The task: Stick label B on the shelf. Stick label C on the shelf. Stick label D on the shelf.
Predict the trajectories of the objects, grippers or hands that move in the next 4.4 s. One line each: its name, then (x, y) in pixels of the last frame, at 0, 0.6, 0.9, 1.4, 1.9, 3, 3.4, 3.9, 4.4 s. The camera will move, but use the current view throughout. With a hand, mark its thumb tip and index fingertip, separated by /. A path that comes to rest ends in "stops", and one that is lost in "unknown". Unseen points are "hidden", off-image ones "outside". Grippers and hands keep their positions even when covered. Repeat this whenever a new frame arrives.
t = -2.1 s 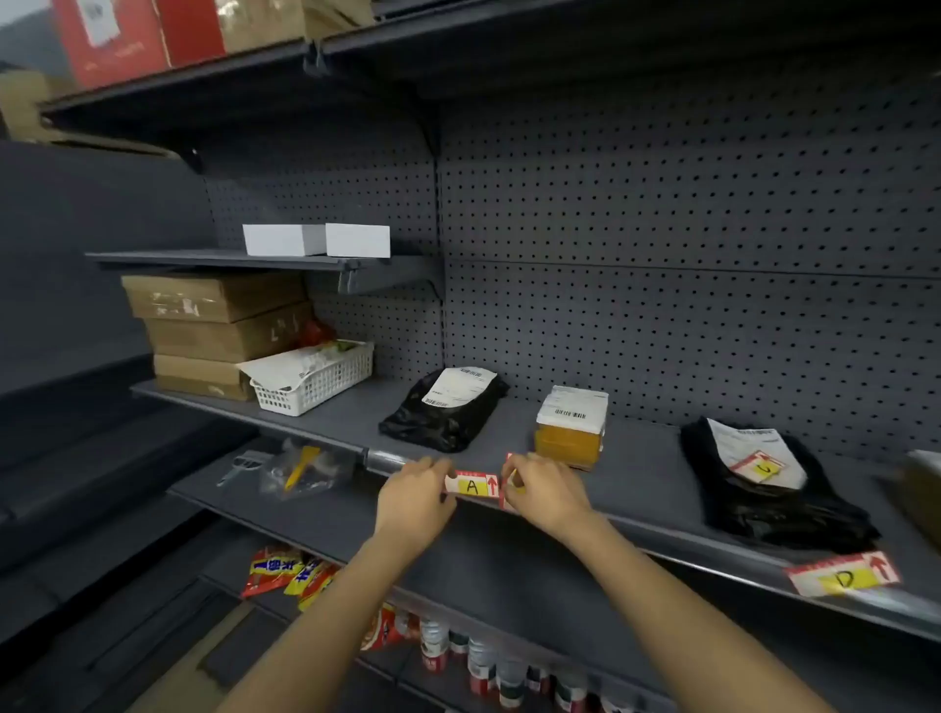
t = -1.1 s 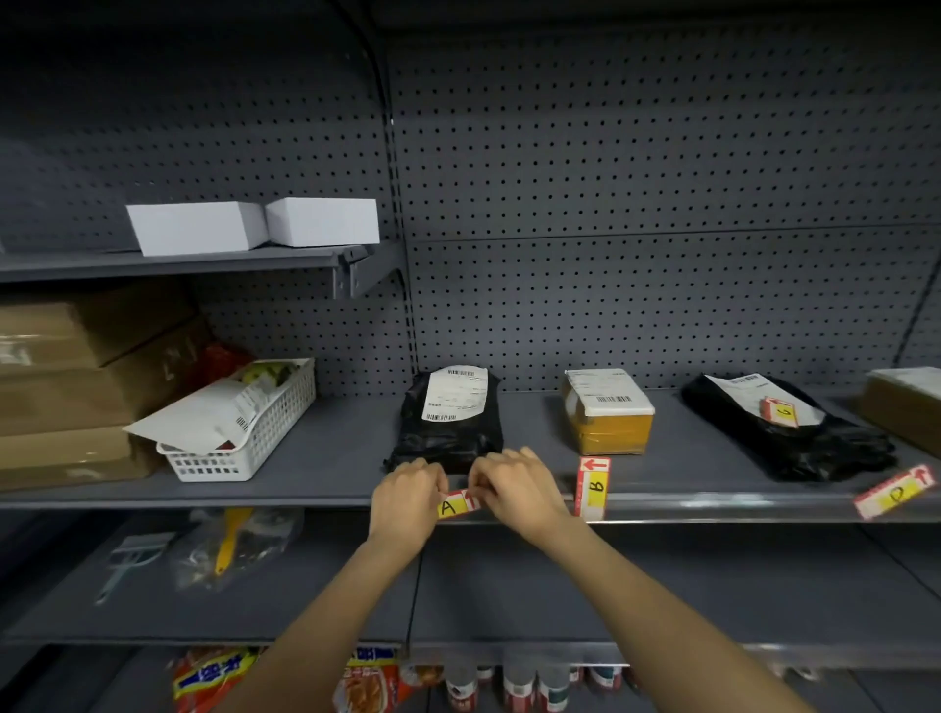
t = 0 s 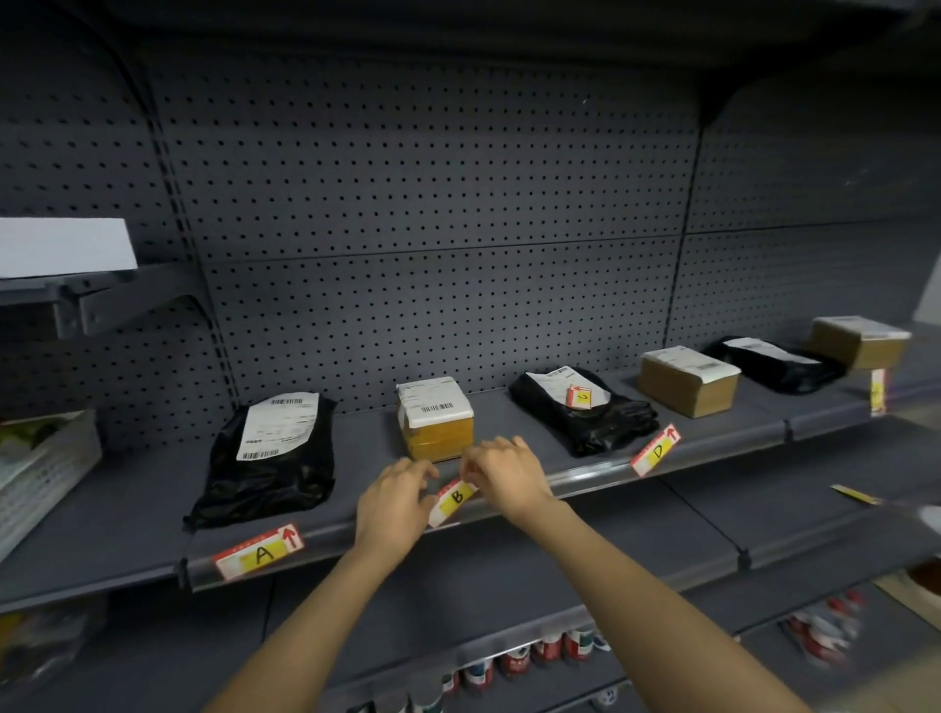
red and yellow label C: (579, 397) (579, 397) (579, 397) (580, 396) (587, 394) (625, 437) (630, 437) (617, 461) (599, 460)
red and yellow label D: (656, 450) (656, 450) (656, 450) (656, 450) (656, 450) (655, 457) (655, 461) (669, 453) (747, 432)
left hand: (434, 494)/(437, 471) (585, 429)/(582, 415) (599, 414)/(589, 404) (593, 404)/(565, 393) (575, 395)/(575, 391) (606, 446)/(620, 446) (617, 443)/(623, 441) (600, 458)/(602, 454) (701, 424)/(693, 411)
right hand: (469, 469)/(466, 469) (639, 419)/(635, 403) (655, 414)/(649, 400) (591, 396)/(585, 378) (599, 378)/(604, 375) (670, 444)/(661, 445) (672, 444)/(659, 447) (683, 434)/(669, 436) (762, 415)/(750, 417)

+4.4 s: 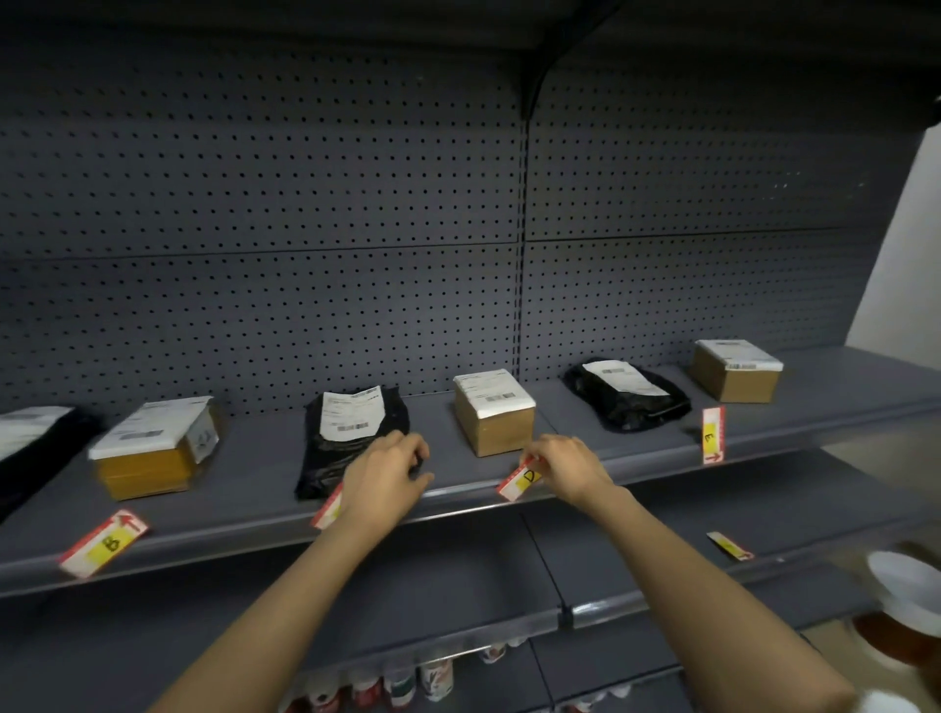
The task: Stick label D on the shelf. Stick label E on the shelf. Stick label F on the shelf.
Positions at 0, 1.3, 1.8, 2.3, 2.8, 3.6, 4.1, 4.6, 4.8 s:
red and yellow label D: (520, 479) (547, 468) stops
red and yellow label E: (713, 435) (712, 437) (660, 446) (628, 446) stops
red and yellow label F: (731, 545) (731, 545) (731, 545) (731, 545) (731, 545) (724, 538) (803, 511) (849, 433) (844, 409)
left hand: (431, 472)/(423, 455) (717, 422)/(717, 398) (661, 427)/(665, 422) (708, 431)/(709, 412) (789, 532)/(783, 521) (720, 558)/(713, 543) (805, 527)/(798, 512) (801, 446)/(796, 427) (799, 446)/(792, 427)
right hand: (533, 460)/(524, 462) (768, 443)/(755, 428) (710, 430)/(696, 419) (770, 445)/(754, 438) (845, 519)/(828, 513) (726, 552)/(728, 531) (815, 524)/(806, 520) (865, 436)/(864, 433) (857, 404)/(844, 402)

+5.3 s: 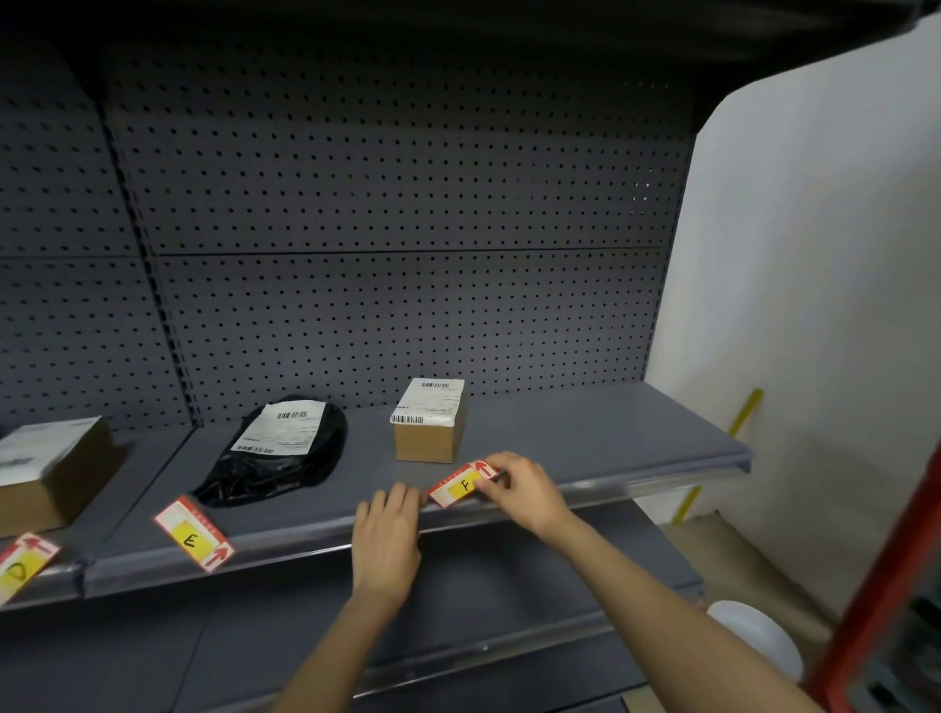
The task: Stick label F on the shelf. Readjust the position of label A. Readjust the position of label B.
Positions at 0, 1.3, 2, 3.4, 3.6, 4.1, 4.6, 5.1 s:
red and yellow label F: (463, 484) (443, 499) stops
left hand: (410, 532)/(421, 502) (212, 613)/(201, 582) unknown
right hand: (476, 478)/(478, 464) (307, 563)/(291, 548) outside outside outside outside outside outside

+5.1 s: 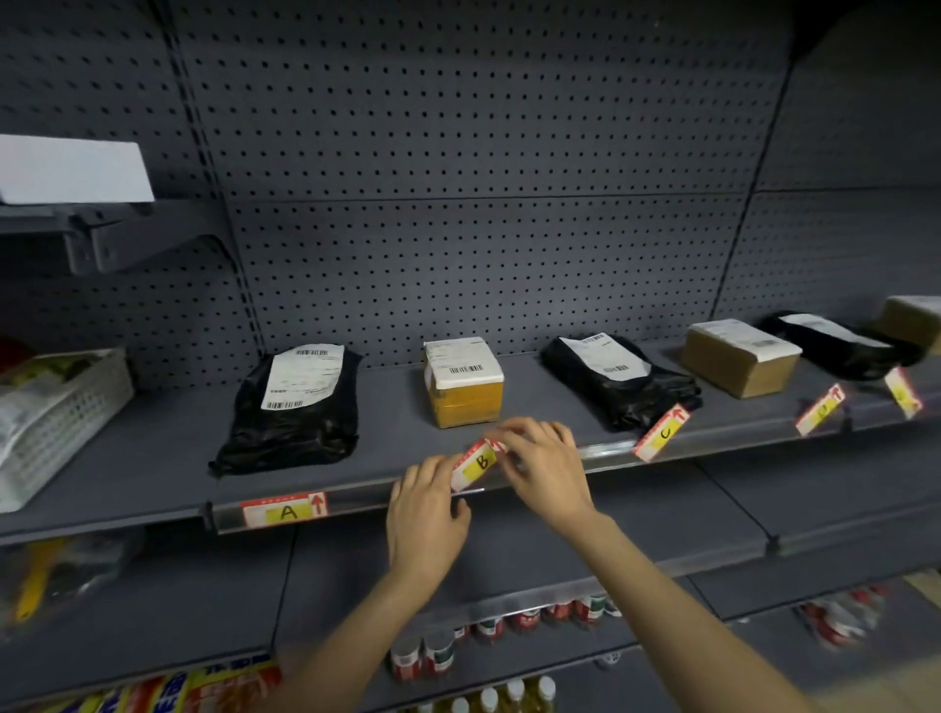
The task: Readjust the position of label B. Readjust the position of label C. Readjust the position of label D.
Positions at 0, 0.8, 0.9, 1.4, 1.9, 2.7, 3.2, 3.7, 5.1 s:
red and yellow label C: (662, 432) (662, 432) (662, 432) (662, 432) (660, 435) (660, 449) (656, 450) stops
red and yellow label D: (819, 410) (819, 410) (819, 410) (819, 410) (819, 410) (819, 410) (819, 410) (819, 410) (801, 428)
left hand: (460, 498)/(459, 452) (464, 500)/(466, 465) (462, 503)/(466, 467) (468, 506)/(467, 466) (624, 475)/(614, 436) (671, 471)/(652, 435) (677, 470)/(659, 428) (807, 461)/(792, 418) (804, 452)/(786, 416)
right hand: (502, 455)/(489, 436) (522, 461)/(514, 455) (521, 466)/(515, 459) (525, 473)/(515, 462) (678, 446)/(673, 418) (712, 439)/(699, 433) (709, 451)/(693, 435) (836, 443)/(824, 414) (842, 428)/(831, 415)

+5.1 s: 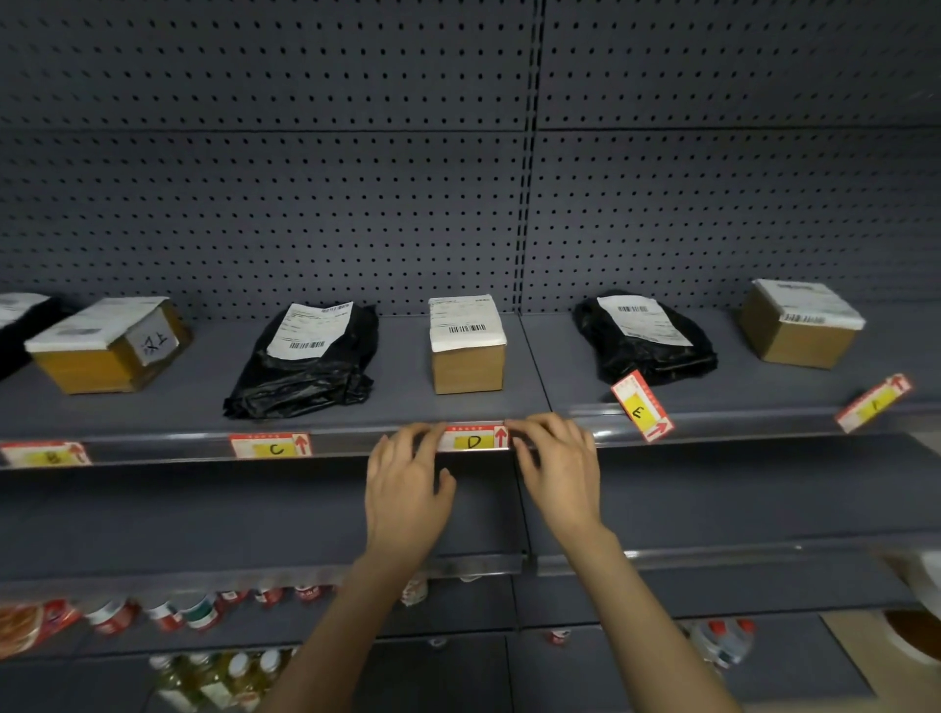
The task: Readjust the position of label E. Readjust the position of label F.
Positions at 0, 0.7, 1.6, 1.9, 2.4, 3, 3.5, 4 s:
red and yellow label E: (643, 406) (640, 403) (613, 430) (620, 432) (673, 429) (687, 428) (676, 429) (676, 429)
red and yellow label F: (873, 403) (873, 403) (873, 403) (873, 403) (873, 403) (873, 403) (863, 407) (859, 417)
left hand: (443, 468)/(438, 422) (606, 409)/(613, 354) (605, 431)/(602, 418) (612, 440)/(605, 416) (667, 448)/(660, 412) (684, 440)/(681, 407) (799, 428)/(793, 397) (860, 424)/(852, 400)
right hand: (520, 443)/(513, 426) (650, 432)/(655, 401) (653, 432)/(645, 412) (679, 433)/(672, 413) (725, 426)/(722, 412) (749, 427)/(747, 409) (865, 399)/(864, 372) (917, 400)/(910, 399)

